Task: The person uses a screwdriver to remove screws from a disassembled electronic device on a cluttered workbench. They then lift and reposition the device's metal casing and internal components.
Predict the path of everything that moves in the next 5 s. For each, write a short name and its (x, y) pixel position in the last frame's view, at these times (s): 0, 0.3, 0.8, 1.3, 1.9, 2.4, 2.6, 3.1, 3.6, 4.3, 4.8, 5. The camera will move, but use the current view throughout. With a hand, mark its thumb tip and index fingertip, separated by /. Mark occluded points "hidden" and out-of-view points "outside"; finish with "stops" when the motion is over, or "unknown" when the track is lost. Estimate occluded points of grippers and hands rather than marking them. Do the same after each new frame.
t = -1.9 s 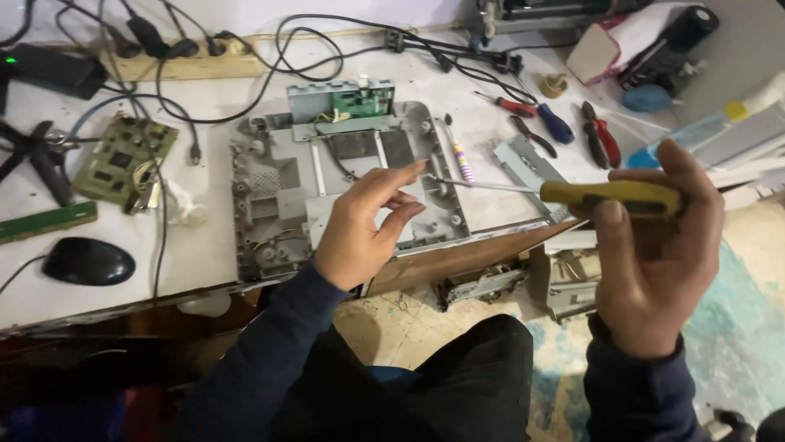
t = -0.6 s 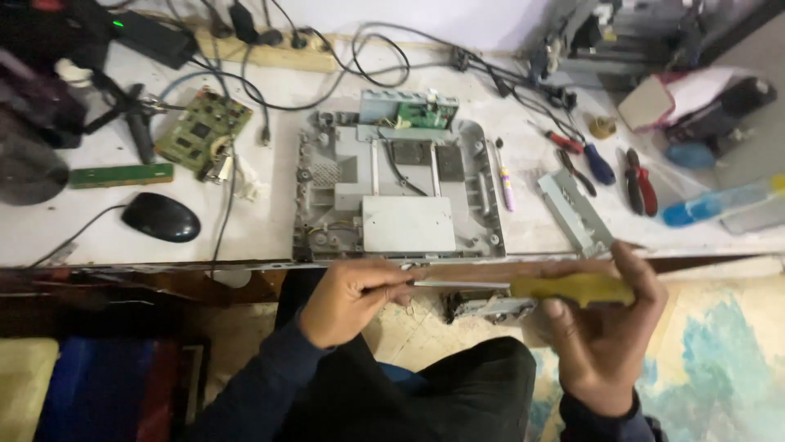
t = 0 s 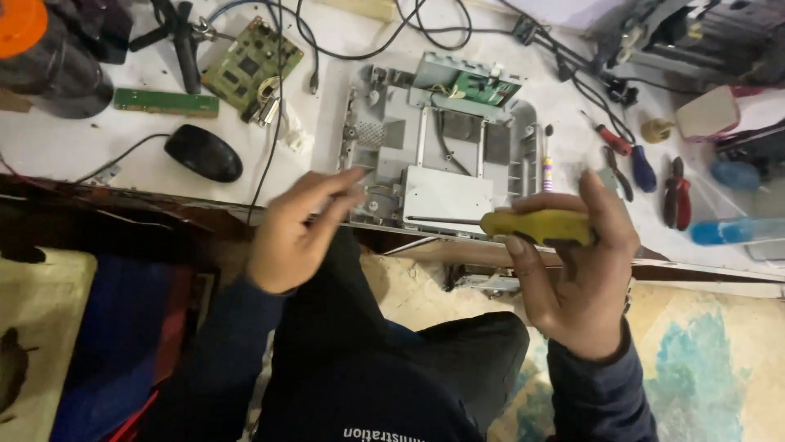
yellow-handled screwdriver: (503, 223) (453, 201) (432, 194) (434, 192) (432, 191) (429, 194) (429, 195) (428, 197) (425, 197) stops
left hand: (355, 211)/(364, 176) (278, 229)/(289, 233) (304, 240)/(290, 252) (347, 246)/(331, 252) (346, 250)/(335, 256) (344, 253)/(333, 259) (346, 255)/(333, 261) (348, 260)/(334, 265) (352, 263)/(339, 269) (357, 272)/(343, 276) stops
right hand: (518, 234)/(591, 173) (463, 211)/(496, 146) (436, 207)/(440, 145) (438, 205)/(442, 141) (436, 206)/(438, 142) (436, 209)/(436, 147) (434, 209)/(436, 146) (437, 211)/(435, 149) (432, 209)/(428, 150) (428, 214)/(422, 153) (429, 206)/(423, 146) (429, 211)/(419, 153)

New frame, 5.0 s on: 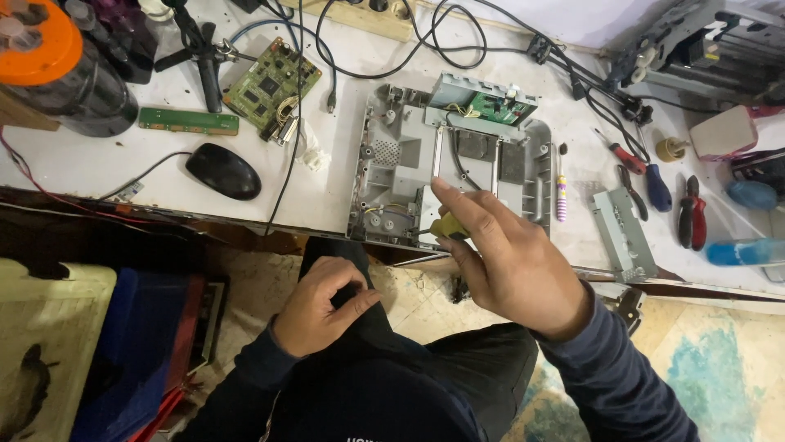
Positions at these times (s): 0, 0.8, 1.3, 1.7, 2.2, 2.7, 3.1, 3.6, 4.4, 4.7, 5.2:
yellow-handled screwdriver: (442, 227) (444, 227) (442, 229) (450, 219) (437, 218) (443, 217) (444, 219) (440, 219) (488, 210) (699, 253) (592, 370)
left hand: (377, 296)/(363, 298) (379, 294)/(365, 298) (385, 293)/(373, 295) (359, 297)/(345, 300) (325, 358)/(309, 318) (324, 354)/(312, 316) (323, 353)/(311, 315) (323, 353)/(313, 315) (322, 354)/(314, 316) (357, 321)/(354, 300) (460, 261)/(471, 192)
right hand: (449, 238)/(443, 185) (446, 237)/(446, 186) (439, 231)/(440, 192) (441, 220)/(449, 193) (434, 224)/(435, 167) (425, 211)/(431, 167) (422, 217)/(450, 175) (426, 219)/(436, 172) (497, 198)/(503, 181) (722, 302)/(696, 285) (576, 397)/(575, 384)

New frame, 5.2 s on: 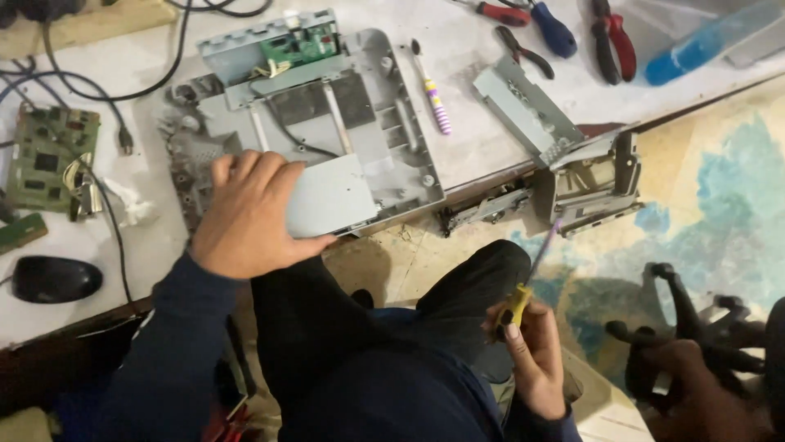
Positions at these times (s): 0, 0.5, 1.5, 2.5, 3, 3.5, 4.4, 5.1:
yellow-handled screwdriver: (525, 289) (493, 259) (463, 227) (499, 246) (503, 194) (482, 141) (477, 122) (471, 113)
left hand: (329, 245)/(299, 168) (333, 254)/(296, 161) (202, 304)/(178, 269) (328, 240)/(274, 168) (219, 287)/(204, 273) (195, 277)/(153, 262) (212, 258)/(176, 252) (221, 274)/(196, 250)
right hand: (513, 326)/(513, 310) (501, 298)/(498, 279) (434, 247)/(439, 215) (482, 266)/(478, 262) (494, 221)/(503, 217) (479, 160)/(497, 149) (478, 148)/(500, 134) (490, 176)/(516, 148)

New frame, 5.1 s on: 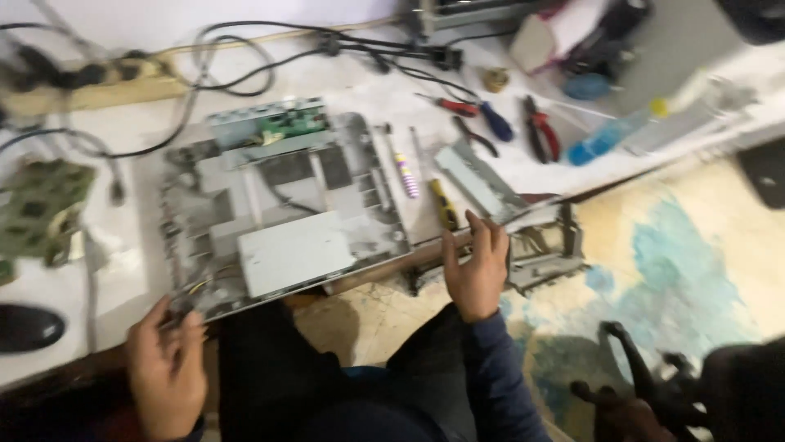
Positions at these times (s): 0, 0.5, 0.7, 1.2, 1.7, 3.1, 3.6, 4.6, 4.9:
gray plastic device chassis with metal plates: (282, 211) (282, 211) (282, 211) (282, 211) (280, 212) (311, 248) (288, 251) (279, 261) (259, 245)
left hand: (196, 323)/(173, 300) (190, 317)/(165, 298) (181, 320)/(158, 301) (187, 326)/(168, 299) (178, 326)/(163, 299) (166, 183)/(168, 172) (179, 362)/(198, 326) (180, 373)/(179, 332) (114, 311)/(135, 281)
right hand: (450, 236)/(471, 214) (484, 218)/(535, 186) (482, 216)/(527, 185) (482, 221)/(521, 188) (416, 261)/(420, 242) (324, 380)/(309, 390) (425, 297)/(420, 286) (400, 329)/(402, 338) (343, 354)/(352, 316)

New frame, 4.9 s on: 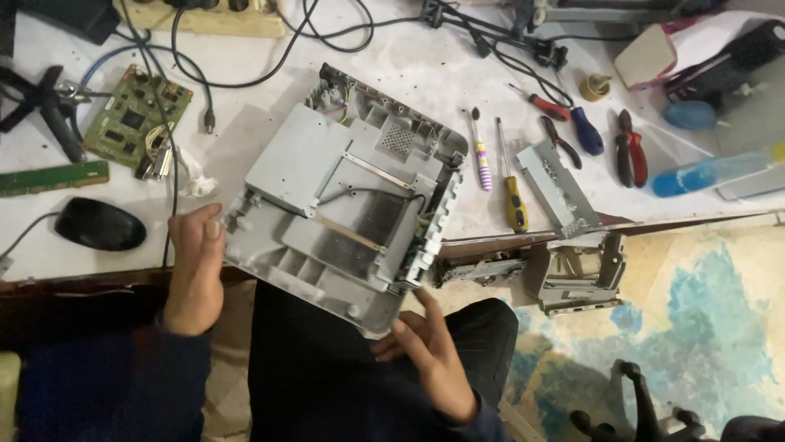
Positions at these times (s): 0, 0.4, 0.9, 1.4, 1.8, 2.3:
gray plastic device chassis with metal plates: (343, 199) (346, 194) (364, 191) (367, 185) stops
left hand: (208, 231)/(217, 207) (206, 188)/(227, 172) (224, 113)/(227, 144) (289, 271)/(270, 244) (313, 292)/(294, 255) (275, 275)/(260, 229)
right hand: (399, 324)/(408, 289) (368, 320)/(372, 299) (348, 330)/(348, 313) (438, 306)/(433, 290) (417, 306)/(416, 288) (435, 341)/(438, 321)

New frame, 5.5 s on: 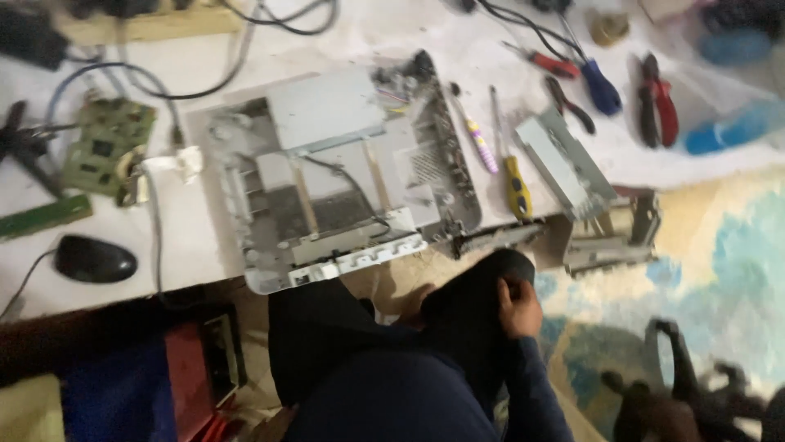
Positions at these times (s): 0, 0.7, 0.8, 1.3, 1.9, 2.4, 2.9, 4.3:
gray plastic device chassis with metal plates: (343, 174) (343, 174) (342, 172) (354, 170) (354, 172) (342, 180) (318, 178) (318, 178)
left hand: (277, 436)/(265, 432) (320, 343)/(307, 316) (316, 342)/(305, 318) (312, 341)/(305, 319) (314, 341)/(305, 320) (318, 335)/(310, 315) (199, 212)/(204, 214) outside
right hand: (503, 285)/(511, 286) (442, 150)/(452, 140) (440, 145)/(453, 138) (430, 137)/(455, 141) (437, 138)/(454, 138) (455, 142)/(466, 135) (606, 287)/(581, 298) unknown

